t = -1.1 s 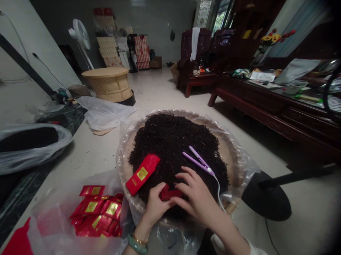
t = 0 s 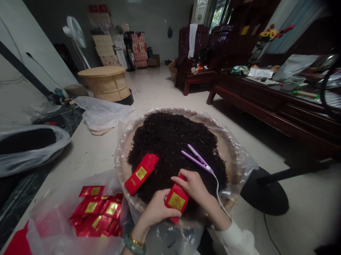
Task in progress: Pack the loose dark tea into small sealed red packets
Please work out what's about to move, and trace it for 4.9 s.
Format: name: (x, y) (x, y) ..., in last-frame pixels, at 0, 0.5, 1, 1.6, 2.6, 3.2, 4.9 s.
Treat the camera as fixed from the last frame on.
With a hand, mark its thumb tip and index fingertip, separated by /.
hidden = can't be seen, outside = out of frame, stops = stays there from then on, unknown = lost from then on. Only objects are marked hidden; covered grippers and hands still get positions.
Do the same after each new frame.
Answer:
purple heat-sealing iron: (199, 160) (199, 159) (190, 173) (182, 183) (182, 183) (182, 183) (194, 172)
red foil tea packet: (176, 200) (173, 197) (170, 195) (171, 201) (170, 203) (170, 204) hidden
left hand: (181, 215)/(179, 199) (184, 198)/(180, 193) (180, 193)/(176, 189) (169, 178)/(171, 175) stops
right hand: (171, 176)/(180, 183) (186, 160)/(190, 152) (185, 175)/(180, 165) (176, 183)/(172, 182) (175, 183)/(172, 182) (175, 184)/(171, 182) (139, 195)/(130, 186)

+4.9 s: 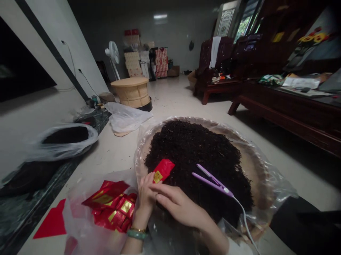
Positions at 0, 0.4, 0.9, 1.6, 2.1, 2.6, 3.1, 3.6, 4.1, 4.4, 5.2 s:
purple heat-sealing iron: (214, 183) (215, 180) (230, 174) stops
red foil tea packet: (159, 175) (159, 175) (159, 175) (163, 174) (163, 174) (163, 180) (168, 180) (194, 201) (197, 206) (200, 213) (199, 202)
right hand: (158, 194)/(150, 184) (211, 182)/(209, 170) (212, 176)/(212, 169) (200, 186)/(196, 180) (197, 189)/(193, 183) (196, 191)/(191, 186) (197, 189)/(193, 183) (196, 186)/(189, 176) (194, 185)/(191, 182) (194, 188)/(189, 192) (186, 200)/(186, 210)

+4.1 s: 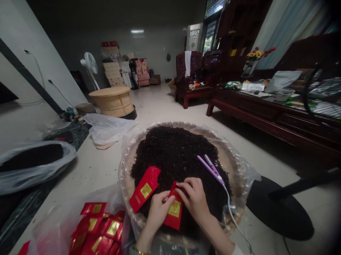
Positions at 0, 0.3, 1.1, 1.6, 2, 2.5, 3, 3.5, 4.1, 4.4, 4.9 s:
red foil tea packet: (174, 207) (177, 213) (176, 204) (171, 212) (173, 203) (173, 214) (171, 214) (174, 213) (176, 214) (171, 199) (176, 181)
left hand: (176, 194)/(178, 197) (175, 191)/(174, 200) (177, 194)/(180, 200) (180, 200)/(183, 191) (173, 193)/(172, 181) (173, 201)/(179, 194) (169, 187)/(178, 191) (171, 203)/(170, 195) (172, 210)/(175, 206) (163, 193)/(165, 195) (176, 180)/(181, 177)
right hand: (179, 187)/(176, 185) (178, 191)/(175, 195) (173, 205)/(175, 215) (174, 206)/(168, 215) (177, 189)/(179, 204) (175, 192)/(183, 207) (181, 166)/(179, 165) (173, 177)/(173, 167) (171, 185)/(170, 178) (175, 177)/(177, 177) (199, 152)/(192, 154)

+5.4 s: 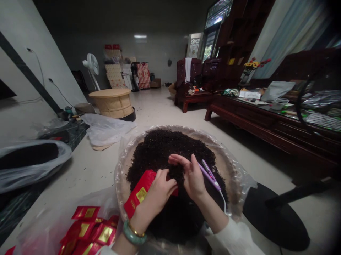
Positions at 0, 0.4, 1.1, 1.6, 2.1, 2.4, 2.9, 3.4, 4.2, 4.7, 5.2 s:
purple heat-sealing iron: (209, 176) (209, 176) (209, 176) (209, 176) (209, 176) (209, 176) (209, 176) (209, 176) (208, 173) (207, 169) (196, 181)
red foil tea packet: (173, 188) (173, 188) (172, 187) (173, 196) (174, 201) (174, 201) (177, 212) (178, 215) (175, 208) stops
left hand: (175, 184)/(177, 185) (174, 186)/(175, 187) (177, 192)/(170, 174) (184, 207)/(178, 193) (182, 212)/(179, 200) (183, 211)/(179, 200) (184, 205)/(183, 197) (187, 210)/(184, 203) (185, 205)/(182, 197) stops
right hand: (193, 153)/(173, 156) (191, 156)/(176, 149) (170, 177)/(170, 179) (171, 178)/(175, 187) (171, 189)/(181, 197) (171, 183)/(172, 180) (163, 189)/(175, 191) (164, 194)/(178, 195) (201, 172)/(204, 162) (199, 169)/(203, 162) unknown

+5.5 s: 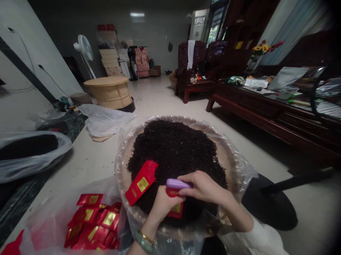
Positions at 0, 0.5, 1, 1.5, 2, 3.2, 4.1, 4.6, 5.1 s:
purple heat-sealing iron: (186, 186) (187, 184) (187, 185) (186, 185) (185, 185) (198, 172) (200, 175) stops
red foil tea packet: (175, 202) (175, 204) (175, 207) (174, 207) (173, 208) (172, 204) (174, 210) (122, 218) (83, 223)
left hand: (186, 198)/(182, 190) (185, 196)/(181, 188) (187, 198)/(183, 191) (174, 181)/(177, 178) (174, 181)/(177, 179) (174, 182)/(174, 183) (169, 185)/(175, 184) (135, 189)/(136, 195) (146, 190)/(147, 183)
right hand: (178, 193)/(179, 190) (178, 189)/(181, 191) (178, 191)/(178, 190) (176, 191)/(173, 186) (174, 185)/(173, 185) (190, 168)/(192, 164) (174, 189)/(177, 193) (177, 185)/(173, 189) (178, 186)/(176, 191)

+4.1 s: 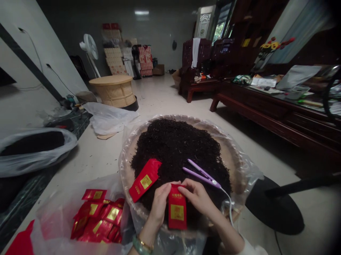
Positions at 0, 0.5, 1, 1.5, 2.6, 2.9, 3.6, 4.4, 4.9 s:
purple heat-sealing iron: (204, 176) (204, 176) (204, 176) (204, 176) (204, 176) (204, 176) (204, 176) (204, 176) (210, 168)
red foil tea packet: (177, 208) (126, 213) (89, 216) stops
red foil tea packet: (145, 181) (145, 181) (148, 179) (160, 189) (173, 207) (170, 203) (179, 203) (180, 197) (164, 191)
left hand: (173, 183)/(178, 183) (139, 186)/(140, 192) (149, 187)/(150, 180) (149, 190)/(160, 192) (170, 192)/(173, 183) (171, 189)/(174, 193) (177, 197)/(182, 200) (171, 202)/(179, 186) (163, 193)/(162, 179)
right hand: (178, 187)/(180, 192) (180, 183)/(176, 188) (181, 184)/(179, 189) (181, 182)/(177, 178) (179, 189)/(176, 191) (180, 194)/(175, 199) (173, 211)/(175, 220) (185, 195)/(170, 197) (193, 178)/(192, 168)

